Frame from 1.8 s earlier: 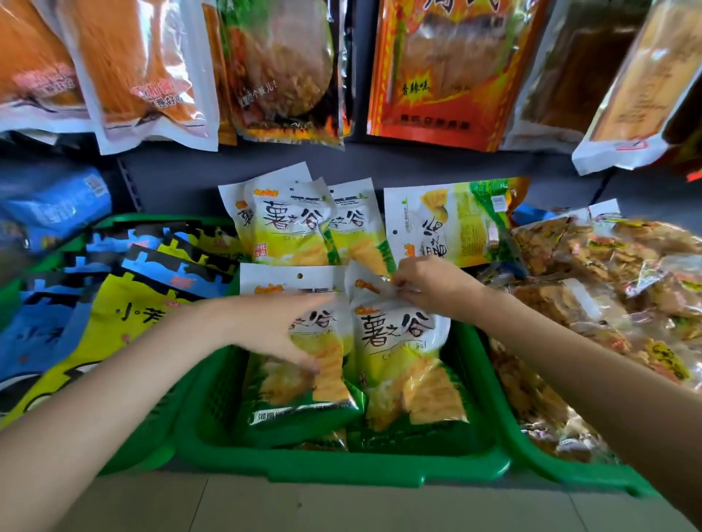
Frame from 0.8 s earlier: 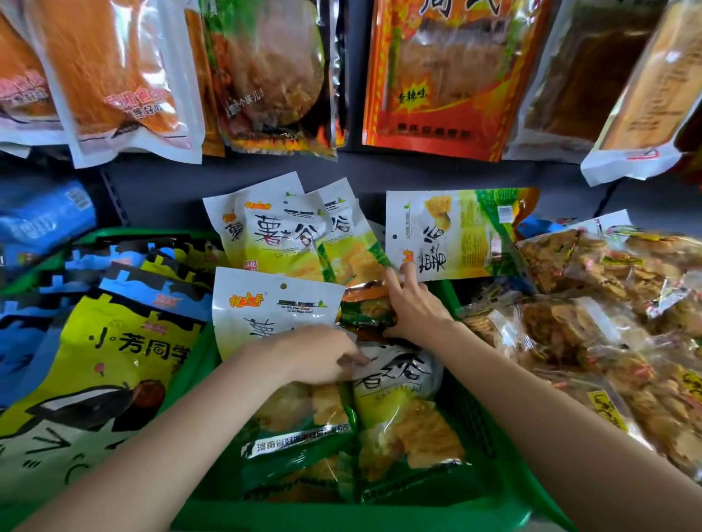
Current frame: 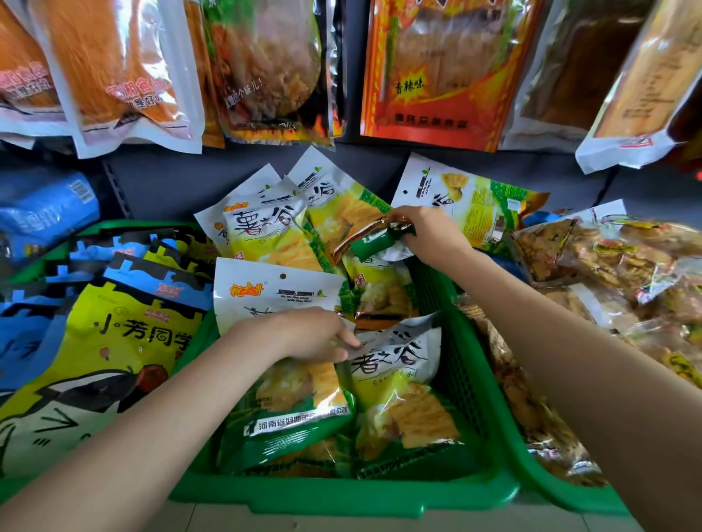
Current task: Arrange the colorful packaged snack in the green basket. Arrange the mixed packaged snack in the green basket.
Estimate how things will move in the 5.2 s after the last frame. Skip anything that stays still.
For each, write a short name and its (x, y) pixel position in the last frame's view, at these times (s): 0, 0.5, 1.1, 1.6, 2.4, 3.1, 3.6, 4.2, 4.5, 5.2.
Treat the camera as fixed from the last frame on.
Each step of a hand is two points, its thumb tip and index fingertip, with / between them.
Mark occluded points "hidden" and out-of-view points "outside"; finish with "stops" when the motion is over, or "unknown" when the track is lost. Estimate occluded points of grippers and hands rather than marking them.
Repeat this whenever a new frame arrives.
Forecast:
green-bottomed potato chip bag: (285, 367) (285, 367) (285, 367) (285, 367) (285, 367) (285, 367) (285, 367) (264, 386) (273, 385) (275, 383)
green-bottomed potato chip bag: (400, 397) (405, 399) (401, 394) (401, 394) (401, 394) (401, 393) (378, 365) (395, 422) stops
orange-bottomed potato chip bag: (346, 208) (356, 249) (347, 236) (403, 257) (351, 215) (441, 236) (451, 206) (389, 315) (376, 317) (393, 328)
orange-bottomed potato chip bag: (272, 233) (272, 233) (283, 242) (333, 248) (362, 218) stops
orange-bottomed potato chip bag: (219, 222) (219, 222) (219, 222) (219, 222) (250, 232) (263, 238) (263, 238) (263, 238) (263, 238) (256, 248)
left hand: (349, 351)/(363, 342) (365, 372)/(370, 348) (305, 295)/(282, 240) (338, 300)/(333, 244) (280, 271)/(272, 254) (359, 330)/(375, 323) (341, 304)/(350, 275) (317, 315)/(325, 273) (319, 331)/(302, 287) (294, 420)/(297, 329)
right hand: (413, 233)/(388, 211) (405, 298)/(375, 282) (364, 268)/(363, 245) (415, 285)/(411, 279) (350, 215)/(386, 200) (447, 257)/(476, 179) (450, 224)/(502, 158) (362, 349)/(359, 267) (346, 390)/(348, 287) (311, 279)/(319, 241)

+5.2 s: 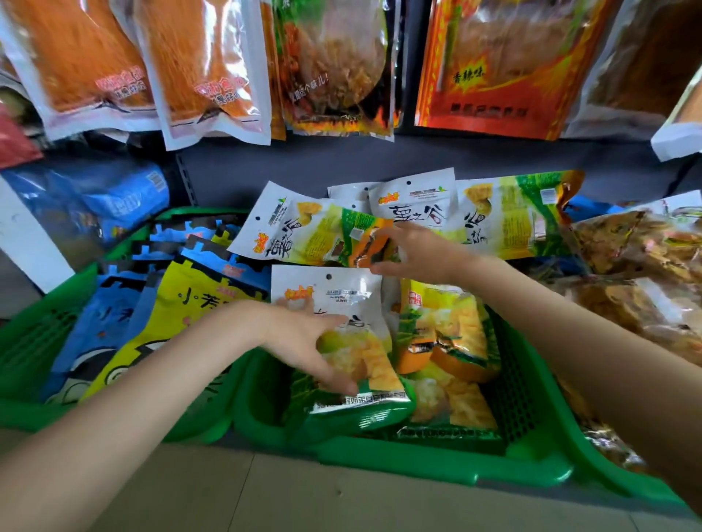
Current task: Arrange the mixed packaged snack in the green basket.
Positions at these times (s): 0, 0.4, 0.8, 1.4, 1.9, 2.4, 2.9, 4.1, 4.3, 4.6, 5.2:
orange-bottomed potato chip bag: (316, 233) (303, 230) (334, 195) (344, 259) (341, 262) (346, 257) (346, 251) (342, 261) (335, 259) (327, 257) (328, 252)
orange-bottomed potato chip bag: (510, 216) (510, 216) (510, 216) (510, 216) (510, 216) (494, 216) (480, 217) (426, 245) (424, 260) (408, 262) (405, 259)
left hand: (353, 389)/(352, 310) (320, 404)/(360, 309) (324, 402)/(361, 310) (330, 350)/(338, 313) (359, 275)/(349, 246) (390, 313)/(381, 265) (426, 266)/(416, 234) (354, 246)/(354, 245) (418, 290)/(389, 257) (397, 318)/(375, 257) (384, 315)/(354, 236)
right hand: (366, 263)/(372, 228) (321, 257)/(346, 198) (377, 189)/(385, 189) (401, 245)/(415, 215) (449, 244)/(443, 217) (494, 207)/(559, 163) (480, 235)/(525, 200) (419, 305)/(417, 304) (473, 273)/(467, 287) (414, 310)/(409, 261) (423, 310)/(418, 252)

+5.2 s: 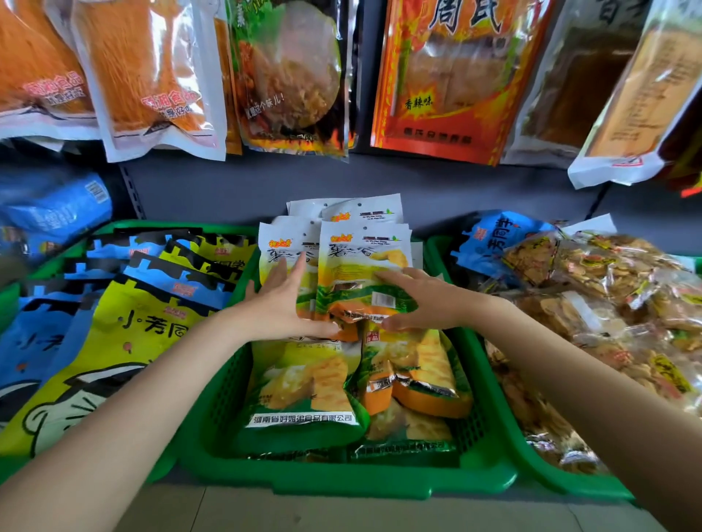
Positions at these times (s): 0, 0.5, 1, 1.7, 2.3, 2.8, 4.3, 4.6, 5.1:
blue cartoon snack bag: (496, 241) (505, 230) (498, 229) (316, 312) (166, 262) (179, 252) (206, 245) stops
orange-bottomed potato chip bag: (590, 226) (590, 226) (590, 226) (590, 226) (590, 226) (590, 226) (590, 226) (579, 236) (605, 228)
left hand: (342, 333)/(311, 253) (388, 325)/(392, 285) (375, 329)/(383, 287) (297, 252)/(305, 238) (116, 262)/(104, 238) (166, 317)/(178, 292) (663, 300)/(616, 244) (654, 325)/(614, 269) (652, 330)/(610, 281)
right hand: (380, 326)/(374, 268) (469, 272)/(476, 253) (464, 266)/(458, 240) (345, 229)/(343, 221) (222, 261)/(230, 243) (206, 297)/(189, 282) (639, 216)/(636, 228) (613, 245)/(633, 244) (646, 229)/(634, 226)

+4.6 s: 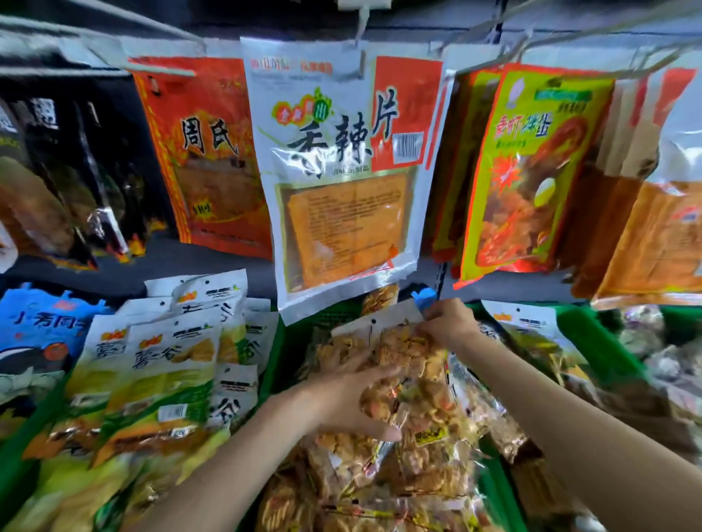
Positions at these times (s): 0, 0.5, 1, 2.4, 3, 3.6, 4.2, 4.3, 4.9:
orange-bottomed potato chip bag: (382, 321) (402, 314) (404, 311) (451, 292) (418, 288) (398, 296) (160, 399) (121, 425) (66, 472)
orange-bottomed potato chip bag: (496, 342) (496, 342) (496, 342) (510, 355) (470, 345) (527, 352) (243, 369) (165, 363) (158, 455)
left hand: (397, 436)/(399, 362) (400, 439)/(395, 374) (448, 407)/(450, 341) (419, 307)/(416, 293) (402, 309)/(392, 295) (387, 323)/(387, 307) (123, 381)/(131, 372) (91, 389)/(104, 378) (114, 511)/(127, 412)
right hand: (419, 327)/(427, 330) (438, 315)/(434, 309) (447, 307)/(447, 326) (535, 296)/(515, 299) (495, 360)/(494, 330) (537, 351)/(522, 310) (298, 394)/(298, 377) (240, 366)/(228, 350) (198, 508)/(151, 418)

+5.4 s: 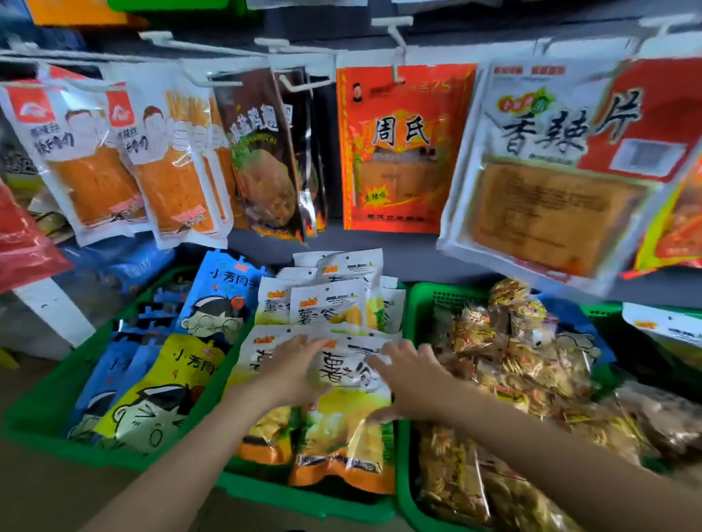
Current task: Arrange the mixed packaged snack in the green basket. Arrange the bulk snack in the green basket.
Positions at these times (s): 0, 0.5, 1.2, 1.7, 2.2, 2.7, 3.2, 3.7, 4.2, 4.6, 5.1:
orange-bottomed potato chip bag: (669, 335) (682, 342) (600, 323) (483, 349) (473, 353) (385, 344) (327, 334) (319, 334) stops
blue cartoon snack bag: (576, 329) (576, 329) (576, 329) (571, 308) (623, 303) (499, 420) (367, 279) (190, 324) (155, 379) (128, 382) (171, 378)
left hand: (336, 386)/(333, 332) (585, 382)/(576, 342) (618, 316)/(589, 331) (498, 341)/(477, 333) (479, 339)/(461, 332) (387, 331)/(372, 325) (315, 310)/(311, 306) (169, 342)/(172, 327) (202, 388)/(217, 365) (150, 419)/(183, 391) (418, 344)/(426, 314)
right hand: (367, 416)/(364, 349) (658, 365)/(652, 340) outside (575, 333)/(597, 320) (638, 294)/(631, 267) (470, 331)/(439, 310) (399, 221)/(390, 213) (237, 324)/(232, 318) (307, 316)/(302, 320) (334, 319)/(331, 319) (488, 387)/(480, 337)

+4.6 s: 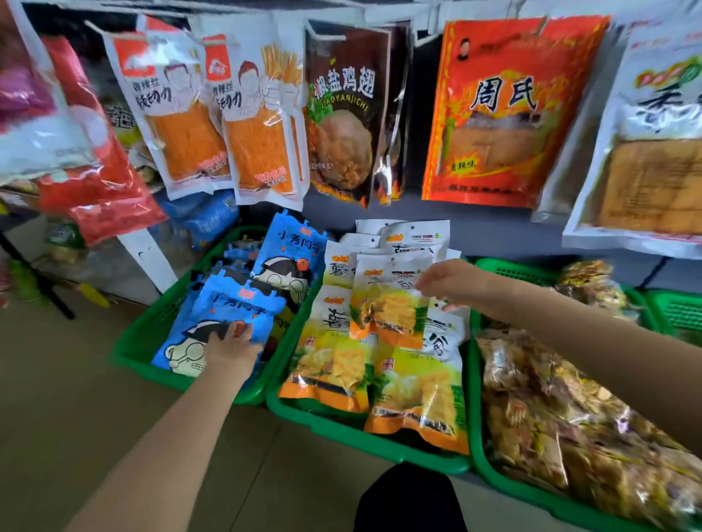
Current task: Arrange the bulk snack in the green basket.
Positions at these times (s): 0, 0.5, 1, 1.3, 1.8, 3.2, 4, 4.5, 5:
blue cartoon snack bag: (219, 327) (258, 327) stops
small clear cracker packet: (586, 274) (586, 274) (586, 274) (586, 274) (628, 294) (552, 298) (575, 300) (575, 300) (526, 296)
clear packet of round crackers: hidden (592, 388) (596, 383) (589, 371) (612, 361) (558, 373) (566, 378) (568, 376) (560, 372)
small wrapped brown snack: hidden hidden hidden hidden hidden hidden (660, 302) outside outside
left hand: (238, 361)/(262, 339) (502, 317)/(510, 289) (594, 414)/(591, 337) (594, 404)/(588, 344) (640, 338)/(600, 308) (583, 356)/(544, 352) (589, 356)/(545, 355) (602, 363)/(557, 340) (566, 342)/(514, 338)
right hand: (419, 286)/(412, 286) (573, 366)/(563, 317) (642, 371)/(621, 348) (632, 306)/(625, 295) (648, 331)/(650, 333) (572, 310)/(560, 302) (684, 300)/(691, 304) outside (529, 296)/(513, 284)

